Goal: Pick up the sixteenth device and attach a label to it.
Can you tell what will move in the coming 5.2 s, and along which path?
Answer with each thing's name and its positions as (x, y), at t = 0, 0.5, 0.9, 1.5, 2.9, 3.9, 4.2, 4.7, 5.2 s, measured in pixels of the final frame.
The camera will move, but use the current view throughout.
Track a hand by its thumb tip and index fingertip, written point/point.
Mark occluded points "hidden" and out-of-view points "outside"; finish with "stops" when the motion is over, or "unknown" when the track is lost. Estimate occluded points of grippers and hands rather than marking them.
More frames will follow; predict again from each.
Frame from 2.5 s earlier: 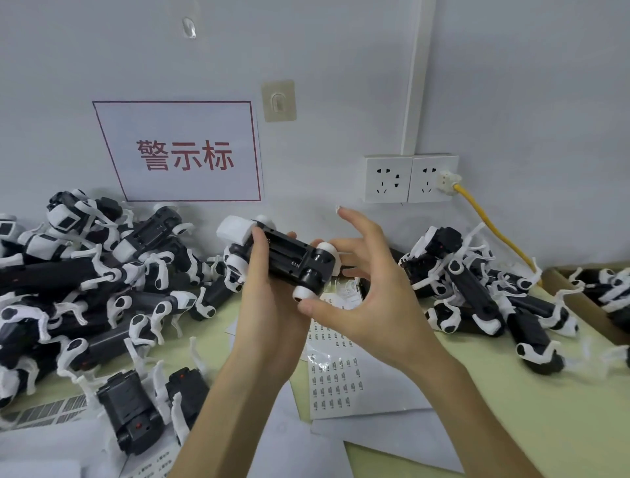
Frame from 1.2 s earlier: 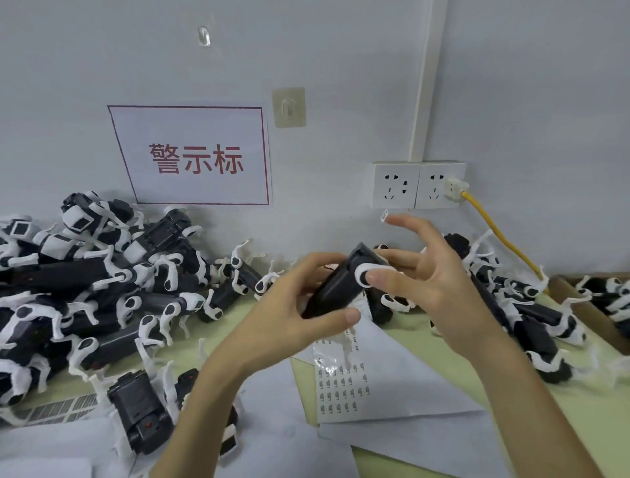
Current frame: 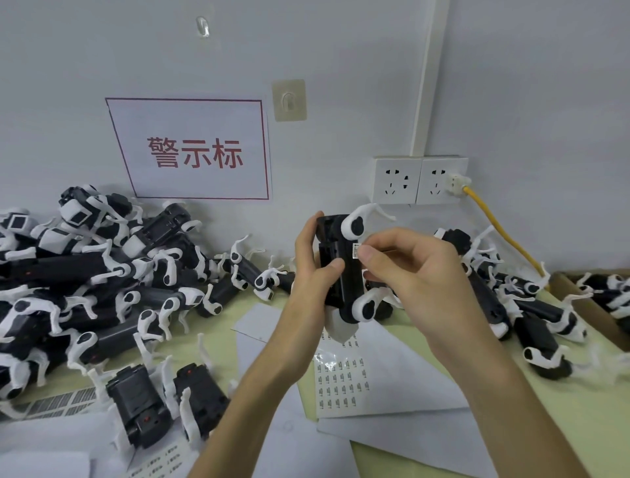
black and white robot dog toy: (343, 266) (342, 266) (340, 264) (339, 258) (352, 285) (340, 288) (341, 291) (338, 313) (376, 334)
small white label: (356, 250) (357, 250) (357, 249) (358, 250) (360, 262) hidden hidden hidden (389, 316)
left hand: (342, 261)/(328, 211) (341, 263)/(323, 209) (341, 260)/(324, 206) (340, 262)/(322, 206) (349, 265)/(366, 233) (357, 265)/(353, 241) (347, 264)/(355, 254) (344, 303)/(362, 302) (328, 278)/(337, 276)
right hand: (357, 249)/(358, 253) (359, 246)/(359, 250) (361, 246)/(358, 250) (358, 245)/(360, 251) (369, 259)/(390, 282) (404, 261)/(425, 285) (416, 237)/(431, 268) (358, 265)/(343, 261) (395, 293)/(382, 310)

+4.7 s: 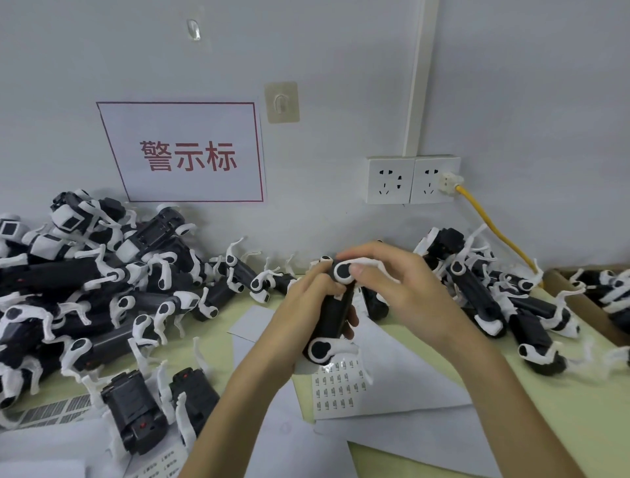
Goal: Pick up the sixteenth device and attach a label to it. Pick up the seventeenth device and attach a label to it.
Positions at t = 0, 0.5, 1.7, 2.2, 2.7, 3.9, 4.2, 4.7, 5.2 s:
black and white robot dog toy: (333, 313) (371, 333) hidden hidden hidden hidden hidden hidden hidden
black and white robot dog toy: (193, 397) (193, 397) (215, 408) (250, 440) (273, 318) (315, 320) (332, 305) (299, 280) (273, 289)
left hand: (339, 303)/(357, 302) (323, 279)/(332, 276) (224, 360)/(229, 360) (260, 378)/(263, 365) (279, 287)/(281, 279) (324, 284)/(359, 312) (324, 273)/(363, 291) (314, 263)/(327, 252) (285, 265)/(295, 265)
right hand: (351, 266)/(337, 262) (389, 292)/(377, 310) (465, 233)/(449, 232) (440, 238)/(426, 240) (373, 272)/(358, 290) (365, 286)/(339, 243) (360, 265)/(346, 225) (332, 290)/(305, 265) (367, 349)/(375, 320)

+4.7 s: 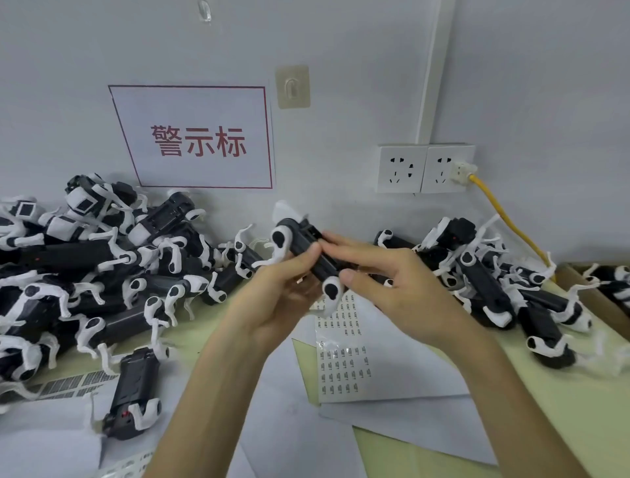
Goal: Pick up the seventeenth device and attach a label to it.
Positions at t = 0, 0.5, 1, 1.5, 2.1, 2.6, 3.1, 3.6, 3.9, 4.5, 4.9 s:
black and white robot dog toy: (310, 256) (285, 269) (280, 288) (307, 316) (308, 296) (311, 277) (311, 277) (312, 278) (318, 281) (296, 274) (300, 260)
sheet of small labels: (374, 355) (374, 355) (365, 316) (384, 309) (369, 285) (364, 295) (370, 292) (367, 291) (369, 293) (358, 299) (335, 349)
left hand: (322, 247)/(336, 238) (294, 250)/(303, 250) (290, 289)/(305, 275) (312, 326)/(341, 284) (320, 309)/(337, 270) (318, 277)/(334, 251) (318, 283)/(340, 246) (322, 284)/(342, 240) (331, 294)/(349, 248) (309, 285)/(319, 260) (306, 269)/(327, 228)
right hand: (340, 275)/(314, 250) (373, 336)/(381, 309) (394, 286)/(390, 275) (403, 261)/(401, 253) (356, 264)/(352, 257) (336, 285)/(338, 255) (348, 260)/(342, 254) (348, 257)/(349, 249) (347, 262)/(350, 258) (367, 248)/(354, 239) (365, 245)/(347, 238)

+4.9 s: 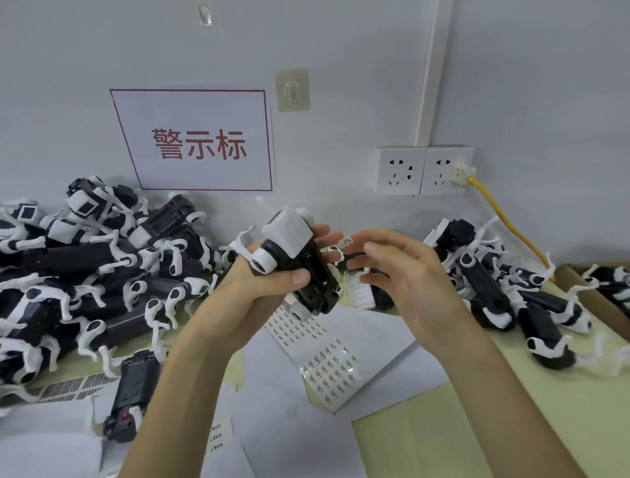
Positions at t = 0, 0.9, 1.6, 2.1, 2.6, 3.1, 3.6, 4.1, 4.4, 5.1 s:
black and white robot dog toy: (300, 262) (305, 279) (310, 291) (304, 276) (312, 238) (346, 272) (323, 251) (335, 252) stops
small white label: (345, 241) (340, 252) hidden hidden hidden hidden (413, 203) (356, 239) (356, 237) (353, 242)
left hand: (306, 271)/(327, 230) (319, 295)/(339, 254) (323, 320)/(332, 292) (322, 289)/(327, 266) (291, 223)/(317, 221) (342, 262)/(328, 221) (331, 255)/(337, 252) (342, 262)/(343, 241) (346, 263)/(344, 240) (357, 264)/(343, 235)
right hand: (365, 246)/(347, 239) (362, 254)/(350, 249) (339, 284)/(344, 279) (345, 277)/(349, 278) (322, 284)/(354, 210) (348, 267)/(378, 203) (428, 215)/(411, 210) (360, 240)/(357, 242) (359, 238)/(357, 242) (357, 240)/(352, 245)

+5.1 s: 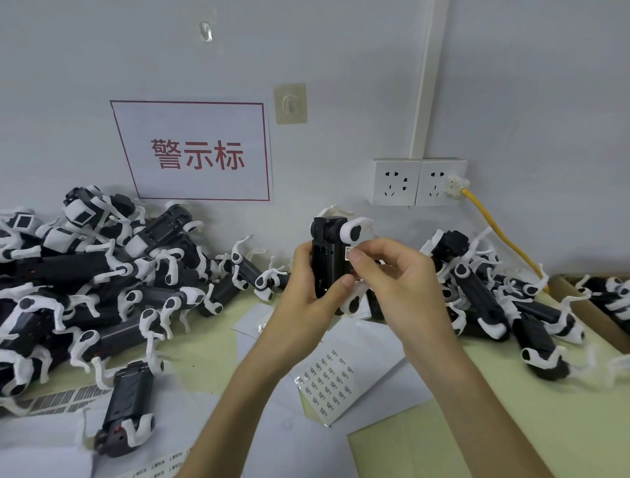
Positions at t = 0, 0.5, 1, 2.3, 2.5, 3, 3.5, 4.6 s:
black and white robot dog toy: (330, 261) (332, 257) (333, 254) (336, 279) (340, 276) (346, 289) (340, 287) (370, 339)
small white label: (348, 253) (350, 252) hidden (348, 264) (351, 259) hidden hidden (386, 326)
left hand: (352, 276)/(339, 247) (350, 274)/(339, 244) (349, 274)/(342, 241) (350, 294)/(354, 262) (348, 287)/(356, 262) (362, 292)/(364, 279) (354, 281)/(359, 280) (328, 291)/(338, 303)
right hand: (353, 251)/(348, 257) (355, 248)/(349, 253) (355, 248)/(353, 255) (352, 255)/(348, 276) (362, 259)/(357, 280) (351, 268)/(362, 279) (353, 265)/(369, 283) (390, 305)/(386, 320)

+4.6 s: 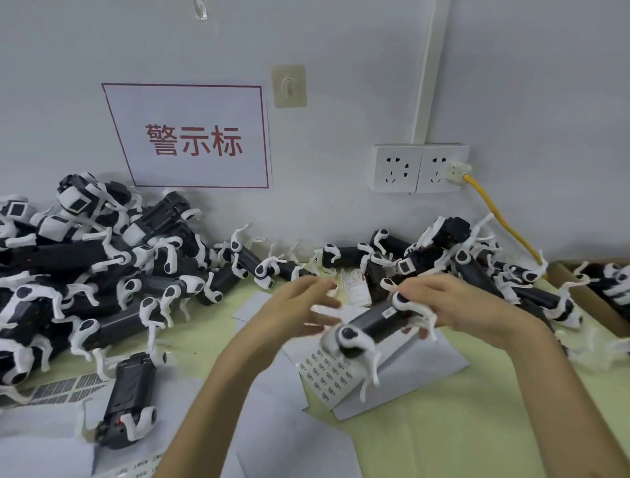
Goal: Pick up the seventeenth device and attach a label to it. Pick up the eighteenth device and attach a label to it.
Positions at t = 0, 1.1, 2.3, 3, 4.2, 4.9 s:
sheet of small labels: (335, 357) (330, 353) (343, 320) (328, 284) (358, 335) (358, 335)
small white label: hidden hidden hidden hidden (329, 251) (334, 266)
left hand: (330, 278)/(340, 290) (297, 276)/(297, 275) (331, 309)/(338, 306) (311, 277)/(324, 262) (326, 255)/(333, 257) (325, 271)/(330, 265)
right hand: (393, 291)/(388, 307) (340, 383)/(327, 323) (341, 307)/(332, 286) (340, 290)/(343, 272) (356, 263)/(336, 252) (338, 269)/(340, 265)

